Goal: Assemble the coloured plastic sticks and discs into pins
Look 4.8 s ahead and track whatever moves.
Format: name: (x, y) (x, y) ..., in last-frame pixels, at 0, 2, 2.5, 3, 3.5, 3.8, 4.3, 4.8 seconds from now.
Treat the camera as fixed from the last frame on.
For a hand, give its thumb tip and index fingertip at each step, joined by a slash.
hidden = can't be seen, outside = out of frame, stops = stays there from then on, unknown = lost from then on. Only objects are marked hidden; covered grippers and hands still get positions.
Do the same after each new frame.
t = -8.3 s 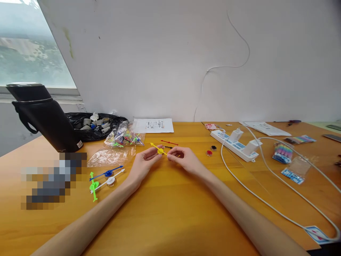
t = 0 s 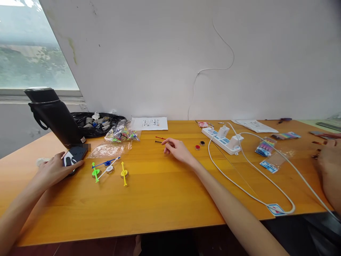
yellow plastic stick: (124, 174) (117, 172) (114, 170) stops
red plastic stick: (160, 139) (160, 139) (160, 139) (160, 139) (160, 139) (160, 139) (159, 138) (159, 132)
red plastic disc: (198, 146) (167, 142) (157, 148) (158, 153) (157, 152) (156, 153) (156, 151) (154, 145)
left hand: (81, 159)/(64, 153) (124, 175)/(132, 168) (159, 149)/(160, 148) (162, 153)/(162, 153) (162, 153)/(163, 153) (162, 153)/(162, 152) (160, 152)/(159, 149) (157, 148)/(158, 144)
right hand: (167, 145)/(163, 146) (167, 145)/(165, 143) (158, 151)/(155, 147) (172, 137)/(169, 136) (171, 138)/(171, 139) (171, 138)/(172, 140) (173, 139)/(173, 140) (172, 142)/(172, 140)

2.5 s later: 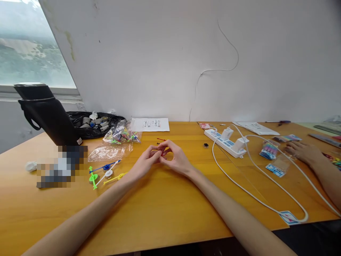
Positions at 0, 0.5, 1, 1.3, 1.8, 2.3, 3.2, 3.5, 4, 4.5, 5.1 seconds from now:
red plastic stick: (161, 139) (161, 139) (161, 139) (161, 139) (164, 140) (167, 134) (165, 148) (163, 148) (157, 147) (155, 149) (155, 152)
left hand: (163, 152)/(164, 151) (166, 157)/(166, 156) (166, 157)/(166, 157) (166, 156)/(166, 156) (164, 155)/(163, 152) (161, 151)/(161, 146) (163, 152)/(164, 146) (163, 153)/(164, 147) (163, 153)/(162, 145) (162, 152)/(161, 143) (159, 149)/(161, 149)
right hand: (162, 155)/(158, 150) (174, 139)/(172, 138) (173, 139)/(174, 141) (173, 140)/(174, 142) (175, 141)/(175, 142) (176, 145)/(175, 142) (171, 151)/(171, 150) (171, 150)/(171, 149) (170, 150)/(169, 149) (170, 151)/(169, 150) (166, 157)/(164, 155)

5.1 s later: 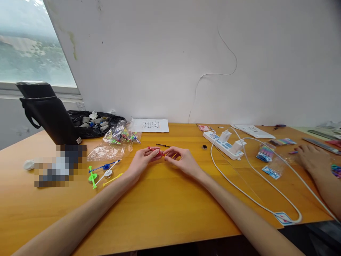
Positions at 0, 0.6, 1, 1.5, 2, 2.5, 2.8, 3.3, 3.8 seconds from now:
red plastic stick: (157, 152) (157, 150) (159, 152) (158, 153) (156, 147) (155, 146) (155, 146) (135, 159) (129, 163)
red plastic disc: (159, 154) (158, 148) (159, 151) (159, 151) (156, 146) (155, 145) (155, 144) hidden hidden
left hand: (160, 150)/(161, 150) (160, 149)/(161, 148) (162, 151)/(162, 149) (161, 150)/(163, 149) (158, 147)/(160, 142) (157, 146)/(158, 141) (156, 144)/(159, 141) (136, 164)/(134, 164) (130, 163)/(130, 158)
right hand: (166, 158)/(164, 156) (163, 164)/(163, 166) (164, 164)/(163, 166) (166, 161)/(166, 163) (170, 154)/(169, 157) (169, 155)/(169, 158) (169, 155)/(169, 158) (170, 156)/(170, 158) (300, 139)/(285, 150)

